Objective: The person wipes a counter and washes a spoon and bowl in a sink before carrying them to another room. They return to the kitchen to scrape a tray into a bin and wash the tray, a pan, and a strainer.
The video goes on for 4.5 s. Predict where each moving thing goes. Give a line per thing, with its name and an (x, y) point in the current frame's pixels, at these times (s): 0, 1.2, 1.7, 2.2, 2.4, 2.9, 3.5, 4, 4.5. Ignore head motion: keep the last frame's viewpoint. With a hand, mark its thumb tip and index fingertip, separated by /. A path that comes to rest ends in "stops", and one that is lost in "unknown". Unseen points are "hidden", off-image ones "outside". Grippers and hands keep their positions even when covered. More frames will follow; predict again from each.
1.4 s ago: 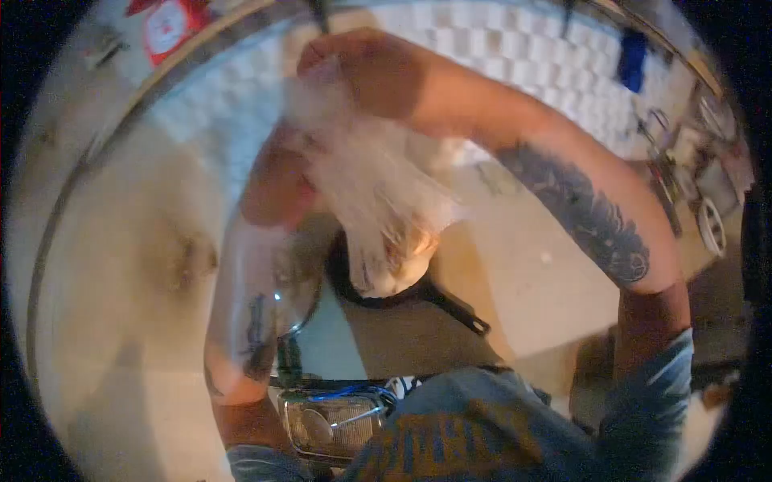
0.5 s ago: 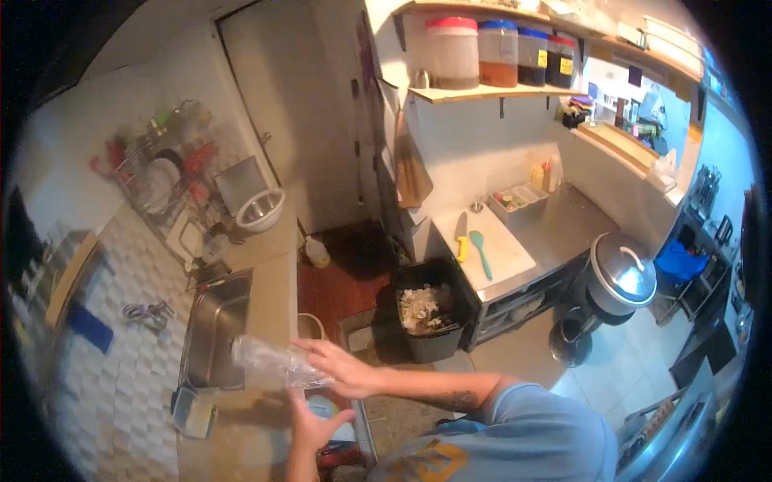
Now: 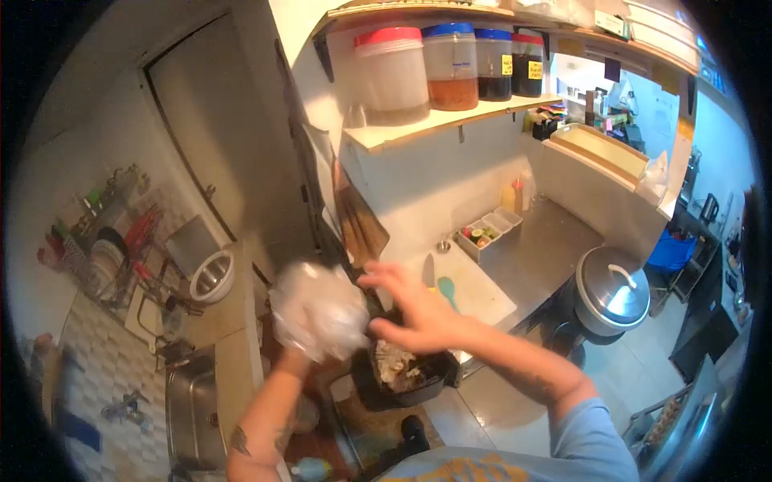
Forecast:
clear plastic bag: (318, 311) outside hidden hidden hidden hidden hidden hidden hidden
teal spoon: (449, 294) (449, 294) (449, 294) (452, 301) (454, 306) (391, 356) (279, 424) (214, 453) (214, 453)
left hand: (315, 292)/(323, 280) outside (383, 390)/(385, 390) outside outside (411, 391)/(394, 384) (245, 479)/(245, 476) outside outside
right hand: (381, 326)/(369, 280) (457, 22)/(463, 23) (497, 311)/(496, 309) (459, 313)/(468, 309) (459, 320)/(465, 315) (390, 374)/(391, 376) (361, 385)/(357, 385) outside outside

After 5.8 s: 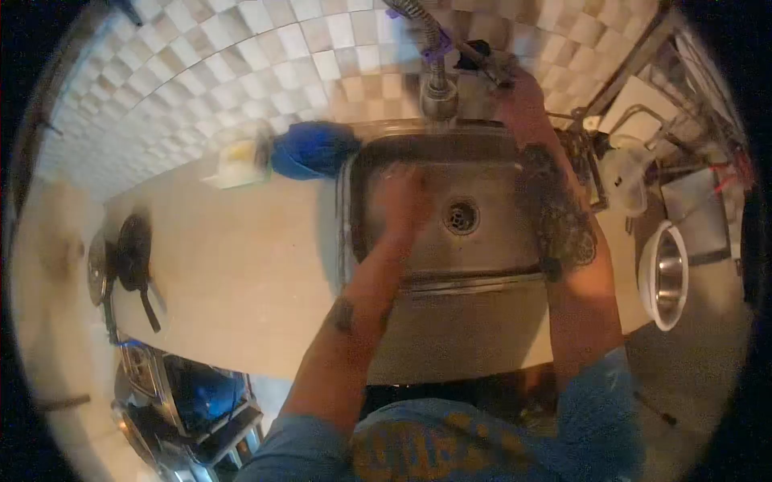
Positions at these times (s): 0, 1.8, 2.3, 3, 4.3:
left hand: (424, 182)/(421, 175) (441, 151)/(445, 147) (447, 138)/(442, 134) (440, 157)/(462, 152) (541, 352)/(536, 335)
right hand: (494, 83)/(498, 65) (455, 150)/(448, 130) (444, 128)/(446, 123) (435, 168)/(428, 153) (695, 350)/(694, 327)

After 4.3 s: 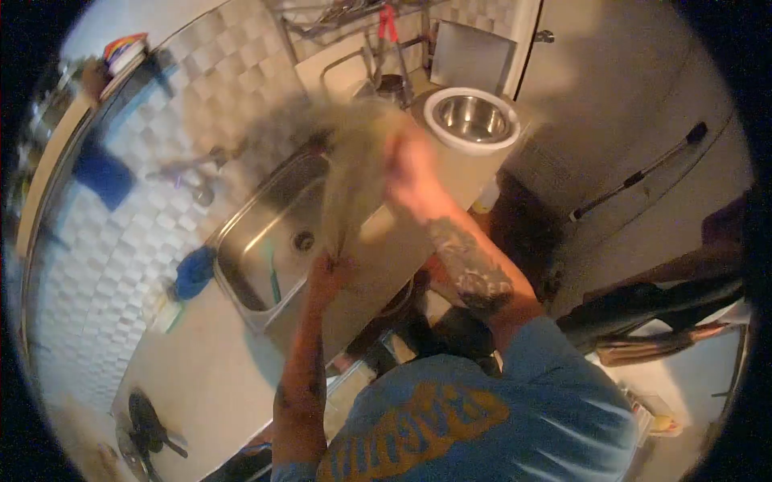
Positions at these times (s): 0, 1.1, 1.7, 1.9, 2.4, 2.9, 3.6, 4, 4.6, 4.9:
beige wiping cloth: (356, 175) (300, 320) (202, 375) (202, 375) hidden hidden hidden hidden hidden hidden
white bowl with nested steel bowl: (472, 119) (472, 119) (472, 119) (472, 119) (472, 119) (471, 122) (286, 198) (173, 236) (223, 469) outside
square steel tray: (472, 58) (472, 58) (472, 58) (472, 58) (472, 58) (468, 64) (523, 84) (493, 83) (289, 242) (242, 454)
left hand: (349, 254)/(344, 250) (324, 369)/(308, 348) (227, 274)/(229, 274) (227, 209)/(230, 209) (304, 243)/(297, 237) (444, 125)/(417, 120) (235, 262)/(223, 259) (144, 284)/(132, 262) outside outside
right hand: (397, 118)/(372, 117) (308, 296)/(299, 267) (220, 201)/(220, 194) (234, 162)/(232, 147) (404, 140)/(399, 135) (495, 58)/(505, 59) (572, 102)/(582, 92) (564, 140)/(582, 114) (295, 248)/(285, 232) outside/(230, 474)

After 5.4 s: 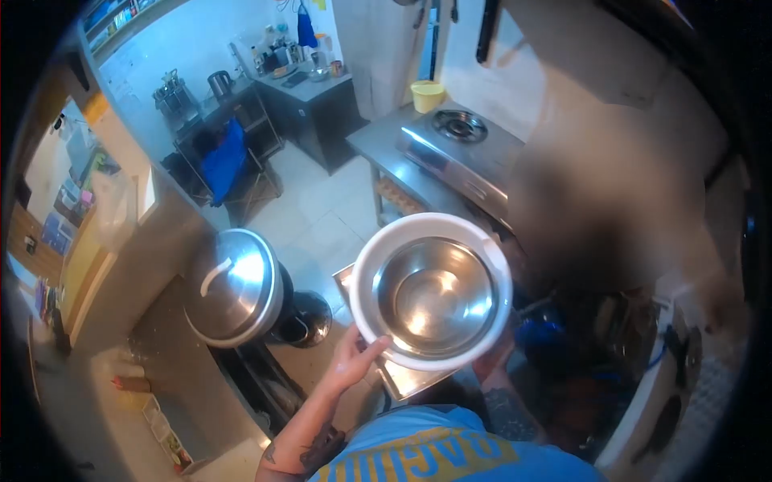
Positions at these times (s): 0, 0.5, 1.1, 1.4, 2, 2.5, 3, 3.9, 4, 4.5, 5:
white bowl with nested steel bowl: (431, 292) (303, 138) (323, 78) (369, 57) (428, 36) (462, 41) (494, 30) (505, 6) (508, 2) (530, 12) (634, 95)
square steel tray: (404, 368) (297, 181) (295, 102) (343, 80) (455, 38) (487, 53) (497, 51) (526, 47) (528, 44) (539, 57) (566, 76)
beige curtain panel: (384, 54) (384, 54) (432, 10) (427, 12) (423, 37) stops
left hand: (385, 340)/(381, 325) (275, 179)/(271, 180) (294, 86)/(297, 88) (343, 65)/(345, 66) (408, 39)/(411, 43) (458, 22)/(462, 21) (478, 31)/(482, 31) (499, 14)/(500, 14) (506, 11)/(508, 11) (539, 19)/(540, 23) (635, 102)/(638, 106)
right hand: (510, 325)/(495, 310) (357, 123)/(345, 126) (408, 40)/(414, 34) (411, 16)/(425, 15) (438, 42)/(442, 47) (459, 51)/(467, 55) (489, 48)/(487, 49) (486, 35)/(491, 41) (491, 33)/(495, 39) (509, 42)/(513, 48) (538, 53)/(541, 56)

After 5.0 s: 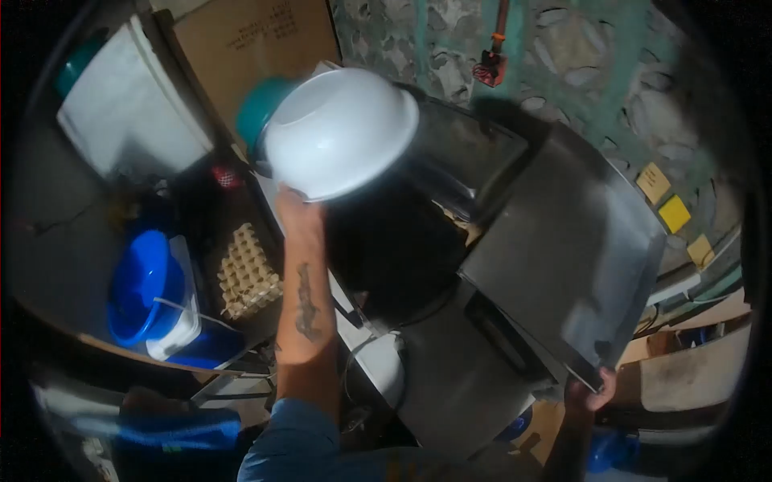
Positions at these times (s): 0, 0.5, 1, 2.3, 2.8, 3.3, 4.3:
white bowl with nested steel bowl: (341, 133) (313, 123) (301, 101) hidden hidden hidden hidden
square steel tray: (564, 253) (571, 241) (496, 146) (334, 99) (415, 106) hidden hidden
beige curtain panel: (694, 368) (694, 368) (694, 368) (694, 368) (694, 368) (694, 368) (685, 297)
left hand: (283, 178)/(295, 162) (291, 153)/(300, 144) (351, 108)/(342, 94) (313, 101)/(288, 115) (401, 89)/(406, 85) (588, 476)/(592, 474) (689, 279)/(688, 278)
right hand: (605, 369)/(603, 350) (597, 359)/(597, 339) (550, 218)/(561, 205) (543, 369)/(542, 361) outside (610, 479)/(612, 474) (718, 311)/(716, 313)

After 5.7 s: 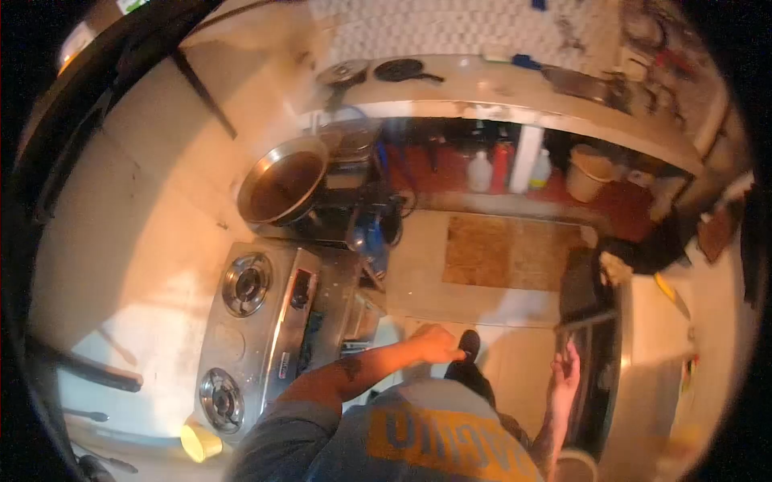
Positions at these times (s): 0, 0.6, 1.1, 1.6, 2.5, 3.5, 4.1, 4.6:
greasy metal tray: (347, 147) (347, 147) (358, 132) (464, 101) (590, 82) (596, 90) (605, 87) (620, 124)
rectangular mesh strainer basket: (347, 141) (347, 141) (361, 125) (462, 89) (590, 72) (599, 79) (573, 61) (584, 78)
small wire skimmer: hidden (331, 115) (350, 117) (450, 85) (587, 59) hidden hidden hidden
left hand: (462, 354)/(443, 351) (386, 148)/(381, 149) (378, 164)/(375, 164) (453, 124)/(449, 128) (578, 85)/(577, 86) (605, 96)/(605, 96) (572, 71)/(574, 72) (580, 86)/(584, 84)
right hand: (559, 361)/(567, 345) (455, 216)/(458, 228) (472, 187)/(473, 202) (552, 194)/(549, 191) (604, 228)/(601, 233) (621, 107)/(621, 108) (622, 103)/(623, 105) (638, 154)/(644, 155)

